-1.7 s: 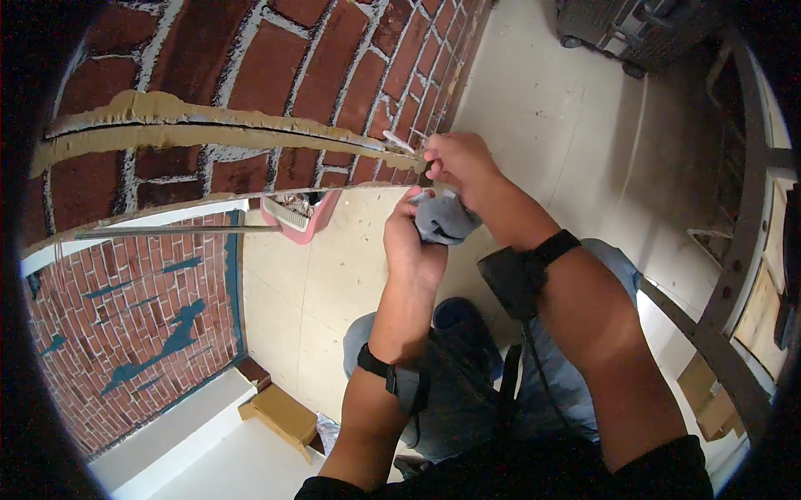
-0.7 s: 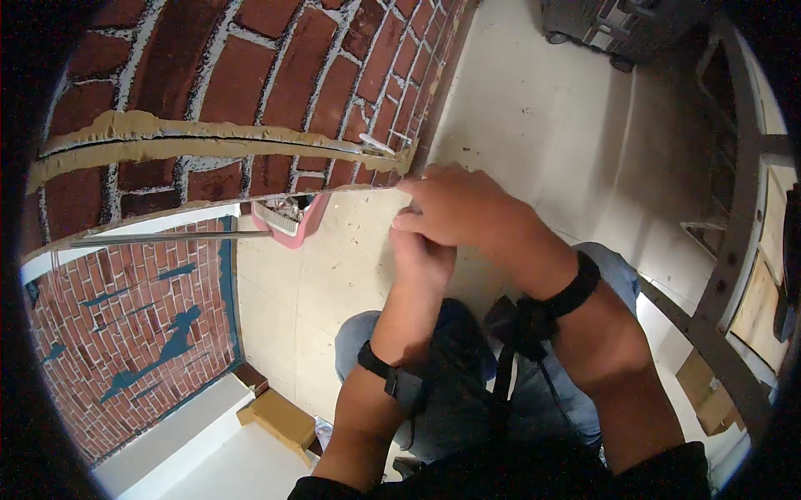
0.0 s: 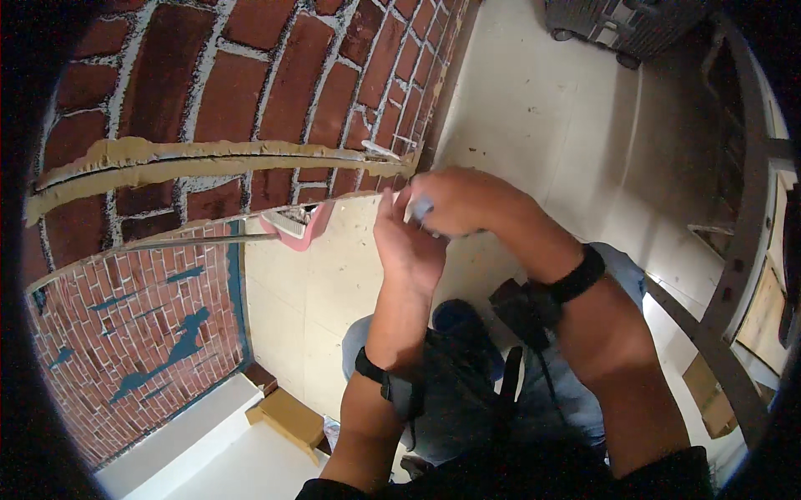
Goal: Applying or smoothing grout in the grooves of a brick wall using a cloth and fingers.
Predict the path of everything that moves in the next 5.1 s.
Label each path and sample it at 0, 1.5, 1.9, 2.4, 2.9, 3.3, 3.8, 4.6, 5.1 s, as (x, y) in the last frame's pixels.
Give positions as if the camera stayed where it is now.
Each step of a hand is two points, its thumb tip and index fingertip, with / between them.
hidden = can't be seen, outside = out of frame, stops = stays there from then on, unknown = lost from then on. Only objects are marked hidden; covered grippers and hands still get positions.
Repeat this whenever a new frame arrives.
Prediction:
grey cloth: (421, 210) (429, 237) (434, 231) (439, 227) (476, 234) (458, 232) (453, 234) stops
left hand: (394, 197)/(415, 187) (408, 205)/(424, 185) (410, 206)/(423, 189) (412, 205)/(425, 188) (443, 209)/(456, 208) (433, 204)/(448, 187) stops
right hand: (431, 225)/(430, 206) (374, 157)/(378, 149) (385, 129)/(392, 123) (387, 140)/(392, 133) (316, 284)/(298, 269) (392, 147)/(390, 135) (382, 153)/(387, 143) stops

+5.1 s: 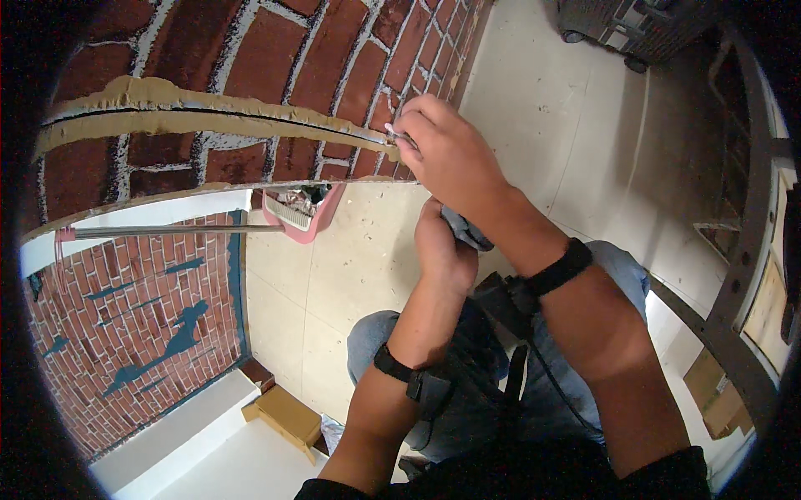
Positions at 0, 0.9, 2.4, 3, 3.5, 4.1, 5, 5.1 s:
grey cloth: (466, 229) (497, 113) (506, 110) (509, 108) (514, 107) stops
left hand: (443, 196)/(460, 180) (447, 166)/(476, 159) (431, 150)/(461, 147) (432, 152)/(464, 144) (439, 150)/(469, 147) (432, 155)/(465, 145) (450, 152)/(477, 152) (454, 150)/(482, 149)
right hand: (404, 141)/(405, 130) (496, 86)/(492, 76) (507, 83)/(501, 76) (511, 81)/(504, 76) (515, 79)/(508, 73) (514, 79)/(507, 73) (519, 78)/(514, 69) (518, 78)/(513, 69)

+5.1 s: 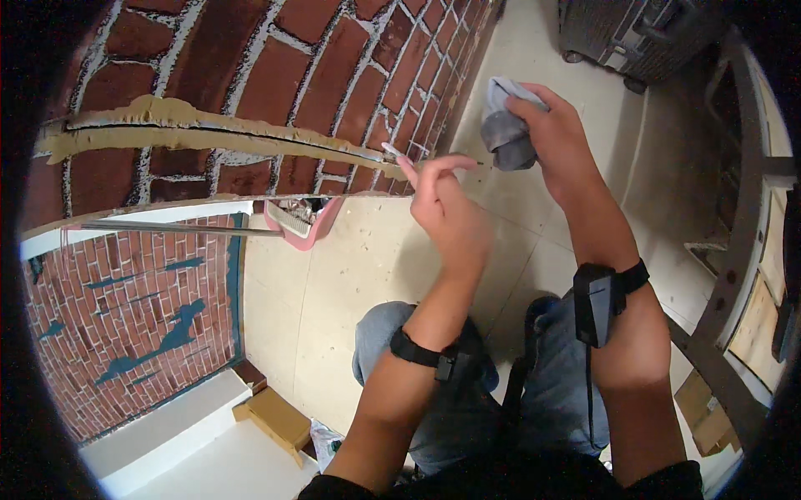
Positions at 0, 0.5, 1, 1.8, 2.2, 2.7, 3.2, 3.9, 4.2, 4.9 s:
grey cloth: (509, 126) (507, 125) (452, 206) (449, 222) (449, 223) (453, 223) (453, 224) (454, 220) (457, 217) (468, 223)
left hand: (445, 169)/(472, 169) (428, 168)/(457, 163) (426, 187)/(442, 176) (427, 197)/(441, 184) (424, 202)/(436, 192) (430, 199)/(440, 190) (433, 201)/(442, 191) (433, 202)/(443, 194) (432, 202)/(445, 190) (441, 198)/(453, 186)
right hand: (510, 101)/(508, 91) (509, 100)/(505, 91) (447, 179)/(444, 179) (398, 156)/(403, 152) (404, 155)/(410, 145) (400, 158)/(407, 153) (400, 158)/(408, 152) (412, 153)/(419, 153) (446, 129)/(449, 137) (438, 173)/(441, 154)

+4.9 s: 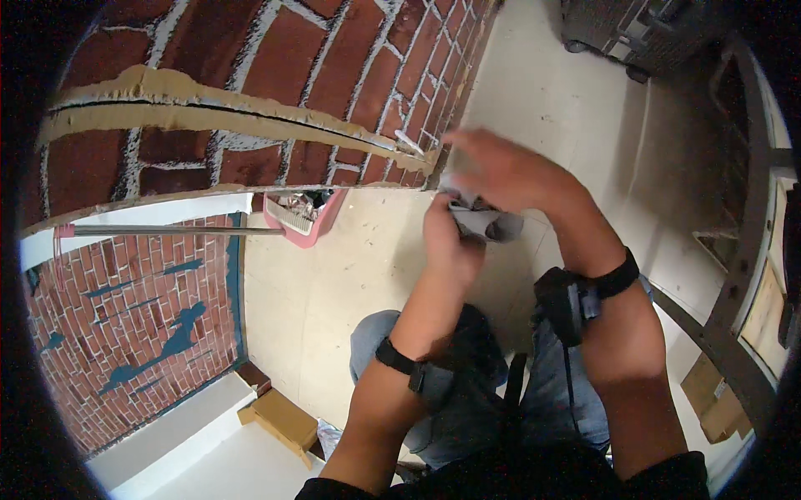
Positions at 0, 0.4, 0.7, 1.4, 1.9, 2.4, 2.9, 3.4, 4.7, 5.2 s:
grey cloth: (481, 215) (464, 198) (452, 149) (402, 148) (422, 157) (413, 160) (387, 164) (395, 160) (426, 144) (416, 140)
left hand: (452, 190)/(464, 176) (431, 184)/(456, 169) (422, 174)/(447, 159) (439, 171)/(462, 154) (451, 175)/(474, 164) (447, 178)/(472, 172) (408, 178)/(425, 156) (433, 170)/(461, 157) (435, 171)/(456, 165) (427, 173)/(441, 164)
right hand: (452, 163)/(453, 143) (458, 184)/(446, 174) (447, 128)/(435, 108) (413, 147)/(406, 137) (425, 146)/(420, 138) (418, 151)/(415, 143) (394, 151)/(392, 141) (398, 148)/(398, 134) (396, 154)/(405, 136) (392, 156)/(399, 146)

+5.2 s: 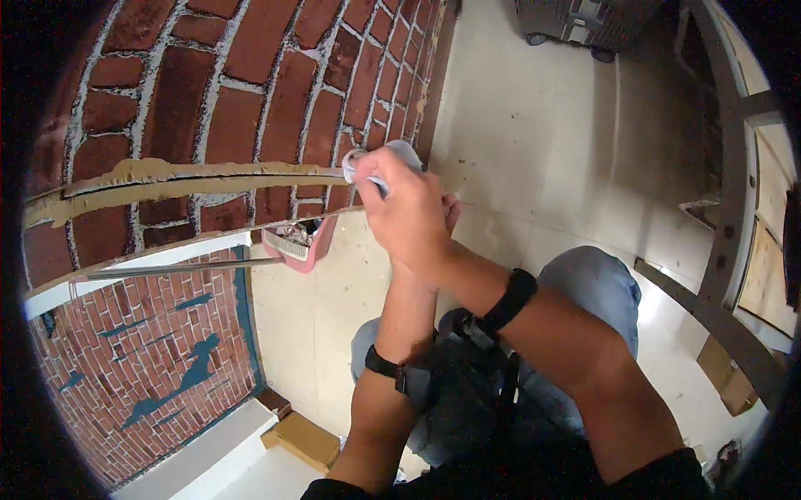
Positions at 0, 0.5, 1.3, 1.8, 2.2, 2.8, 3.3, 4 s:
grey cloth: (386, 162) (398, 172) (396, 172) (438, 199) (428, 209) (455, 148) (454, 143) (404, 160)
right hand: (366, 180)/(371, 170) (383, 187)/(386, 179) (375, 193)/(375, 190) (454, 146)/(460, 160) (446, 232)/(402, 173) (473, 96)/(452, 111) (460, 87)/(442, 103) (375, 206)/(380, 202)

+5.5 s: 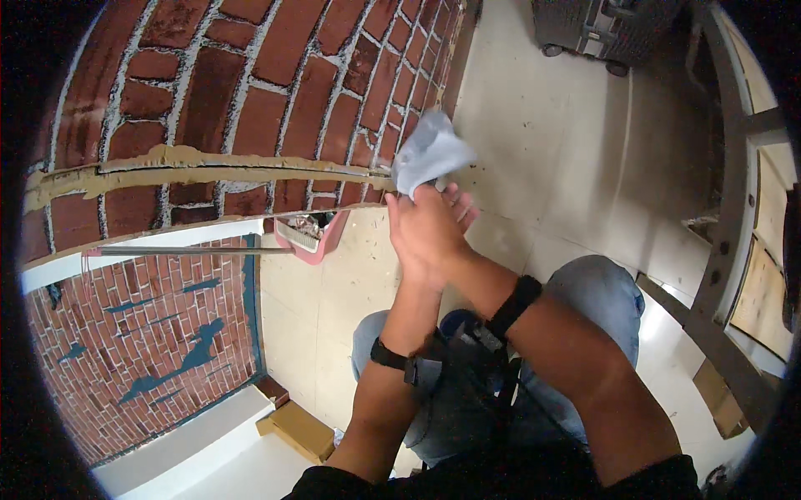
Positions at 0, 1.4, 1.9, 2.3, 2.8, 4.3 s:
grey cloth: (429, 152) (417, 162) (417, 153) (421, 166) (415, 173) (435, 172)
left hand: (385, 196)/(429, 175) (413, 198)/(427, 207) (397, 195)/(426, 204) (400, 212)/(429, 200) (385, 212)/(411, 197) (404, 198)/(413, 186)
right hand: (396, 200)/(408, 193) (394, 209)/(401, 211) (387, 203)/(397, 205) (395, 216)/(409, 204) (388, 213)/(402, 212) (412, 174)/(423, 180)

